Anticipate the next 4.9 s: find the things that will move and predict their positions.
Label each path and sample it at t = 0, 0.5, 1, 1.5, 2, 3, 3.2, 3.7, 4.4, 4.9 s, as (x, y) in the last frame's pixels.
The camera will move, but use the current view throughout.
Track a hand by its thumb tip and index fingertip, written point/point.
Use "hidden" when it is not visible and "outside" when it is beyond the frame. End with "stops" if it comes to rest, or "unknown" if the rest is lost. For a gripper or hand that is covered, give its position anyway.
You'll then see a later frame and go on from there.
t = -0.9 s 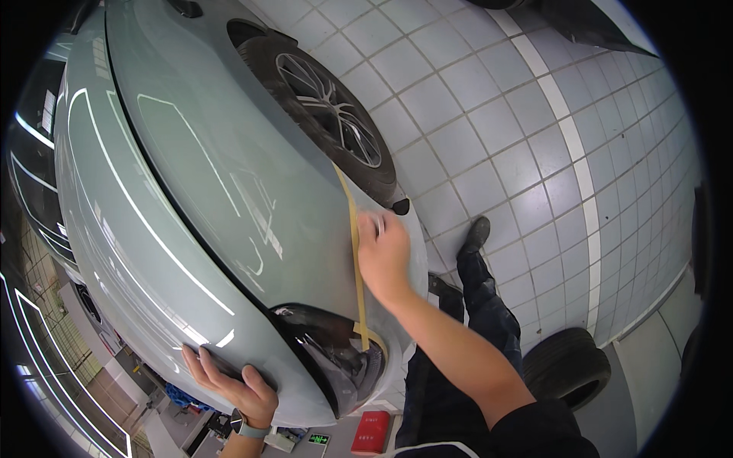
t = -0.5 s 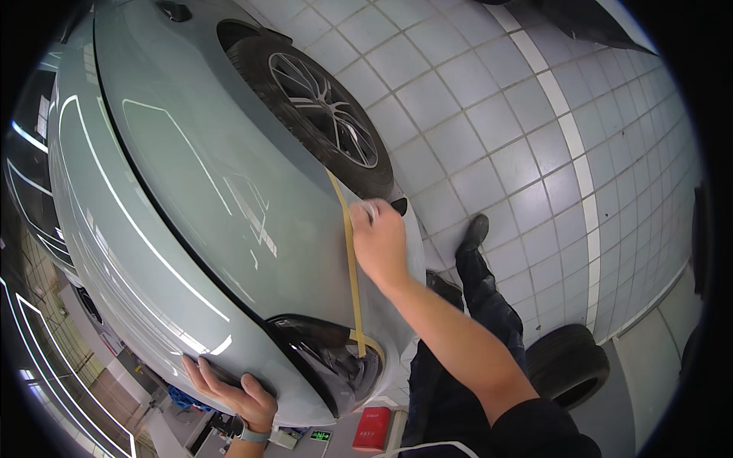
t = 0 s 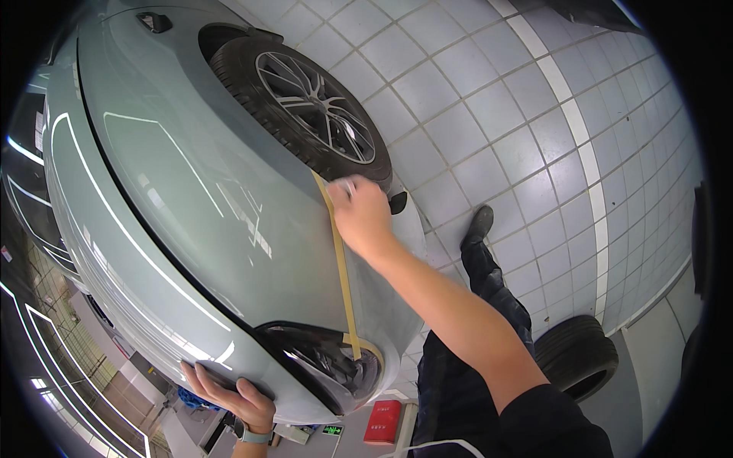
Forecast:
folded pinkish-white sanding pad: (347, 188) (335, 168) (334, 168) (390, 195) (479, 337) (435, 295) (422, 284) (443, 269) (404, 342) (390, 352)
left hand: (239, 381)/(193, 366) (237, 382)/(190, 366) (235, 381)/(189, 366) (233, 375)/(189, 360) (404, 408)/(380, 403) (443, 308)/(434, 301) (435, 291)/(427, 287) (450, 272)/(432, 266) (397, 341)/(396, 349) (385, 352)/(387, 355)
right hand: (331, 184)/(338, 194) (326, 180)/(331, 187) (325, 179)/(331, 189) (385, 166)/(383, 170) (470, 317)/(470, 319) (435, 294)/(439, 293) (425, 277)/(425, 275) (444, 270)/(441, 267) (446, 306)/(441, 305) (438, 312)/(437, 312)

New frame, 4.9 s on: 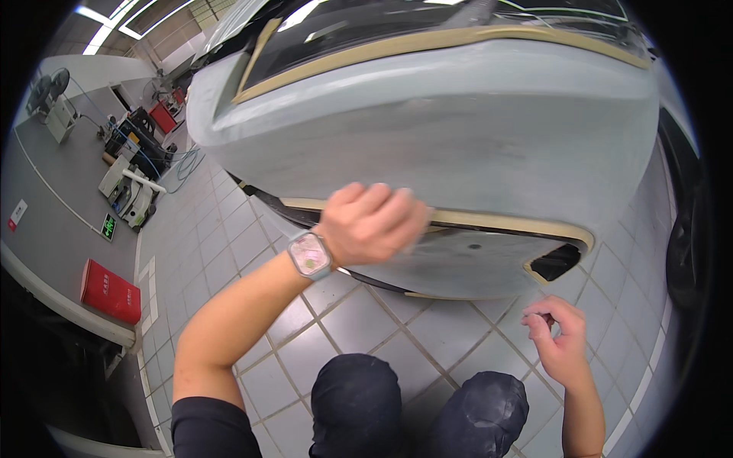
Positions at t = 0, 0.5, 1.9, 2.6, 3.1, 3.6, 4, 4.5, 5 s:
folded pinkish-white sanding pad: (419, 220) (302, 204) (392, 200) (334, 197) (296, 206) (310, 200) (402, 221) (364, 262) (377, 221)
left hand: (415, 209)/(419, 208) (312, 203)/(309, 201) (357, 326)/(362, 325) (350, 317)/(356, 320) (353, 320)/(357, 324) (352, 327)/(357, 330) (342, 311)/(347, 312) (371, 264)/(383, 241) (377, 203)/(369, 199)
right hand: (527, 320)/(525, 317) (460, 269)/(459, 283) (393, 188)/(374, 178) (336, 183)/(321, 181) (297, 190)/(284, 189) (309, 187)/(301, 186) (409, 198)/(391, 195) (390, 304)/(411, 269) (493, 365)/(494, 364)

